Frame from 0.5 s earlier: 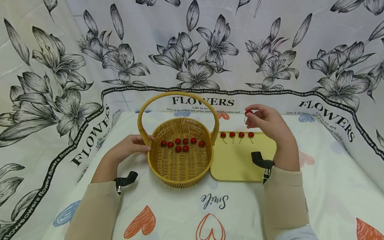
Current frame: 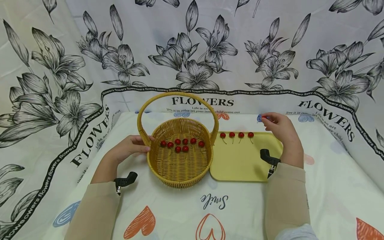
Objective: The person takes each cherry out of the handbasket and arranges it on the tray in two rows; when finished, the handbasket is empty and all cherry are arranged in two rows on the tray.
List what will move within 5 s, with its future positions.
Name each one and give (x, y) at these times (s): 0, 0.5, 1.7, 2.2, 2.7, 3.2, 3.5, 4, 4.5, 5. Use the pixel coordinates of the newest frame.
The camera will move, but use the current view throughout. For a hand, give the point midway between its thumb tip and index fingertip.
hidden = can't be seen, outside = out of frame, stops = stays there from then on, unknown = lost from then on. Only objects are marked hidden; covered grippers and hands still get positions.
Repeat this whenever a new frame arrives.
red cherry: (263, 118) (262, 129) (260, 135) stops
right hand: (258, 118) (260, 129) (260, 124) (249, 112) (230, 115) (198, 134) (182, 144) (178, 152) (180, 157) (178, 156)

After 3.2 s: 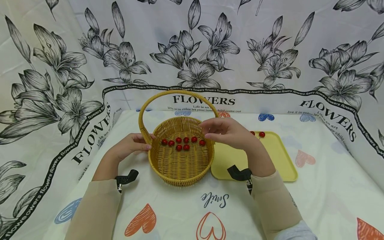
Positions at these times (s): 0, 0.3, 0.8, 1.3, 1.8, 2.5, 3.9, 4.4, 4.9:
red cherry: (179, 147) (179, 147) (179, 147) (182, 148) (185, 151) (206, 133) (272, 130) (272, 134) (275, 136)
right hand: (199, 132) (183, 142) (179, 150) (180, 156) (179, 154) (200, 135) (268, 129) (269, 134) (268, 116)

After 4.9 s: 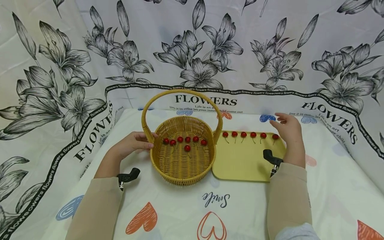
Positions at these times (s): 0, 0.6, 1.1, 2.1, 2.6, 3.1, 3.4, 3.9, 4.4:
red cherry: (187, 149) (187, 149) (187, 149) (187, 149) (192, 149) (197, 150) (212, 146) (229, 139) (218, 145)
right hand: (270, 117) (246, 109) (216, 130) (181, 148) (185, 154) (192, 152) (207, 148) (225, 142) (213, 145)

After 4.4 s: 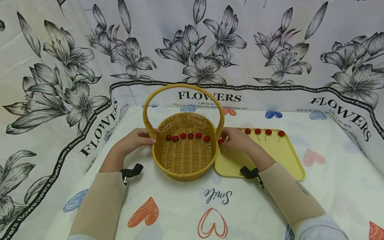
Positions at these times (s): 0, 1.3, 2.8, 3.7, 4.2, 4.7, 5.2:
red cherry: (206, 139) (206, 139) hidden (198, 141) (214, 136) (233, 127) (230, 133)
right hand: (215, 142) (228, 131) (197, 143) (192, 144) (208, 138) (225, 130) (225, 134)

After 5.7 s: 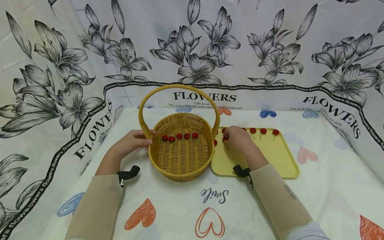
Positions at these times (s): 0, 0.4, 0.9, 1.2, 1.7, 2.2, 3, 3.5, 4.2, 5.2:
red cherry: (195, 135) (195, 135) (195, 135) (195, 135) (195, 135) (195, 136) (195, 138) (222, 138) (237, 136) (235, 138)
right hand: (221, 140) (221, 131) (216, 125) (204, 132) (189, 136) (187, 136) (191, 140) (218, 139) (234, 137) (232, 132)

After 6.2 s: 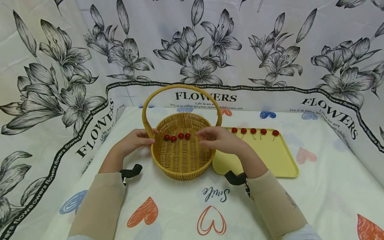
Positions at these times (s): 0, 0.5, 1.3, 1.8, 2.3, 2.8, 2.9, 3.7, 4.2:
red cherry: (188, 136) (188, 136) (188, 136) (189, 136) (189, 135) (217, 134) (225, 131) (246, 138) (246, 137)
right hand: (194, 141) (183, 131) (181, 135) (183, 137) (184, 137) (213, 135) (222, 132) (243, 138) (244, 134)

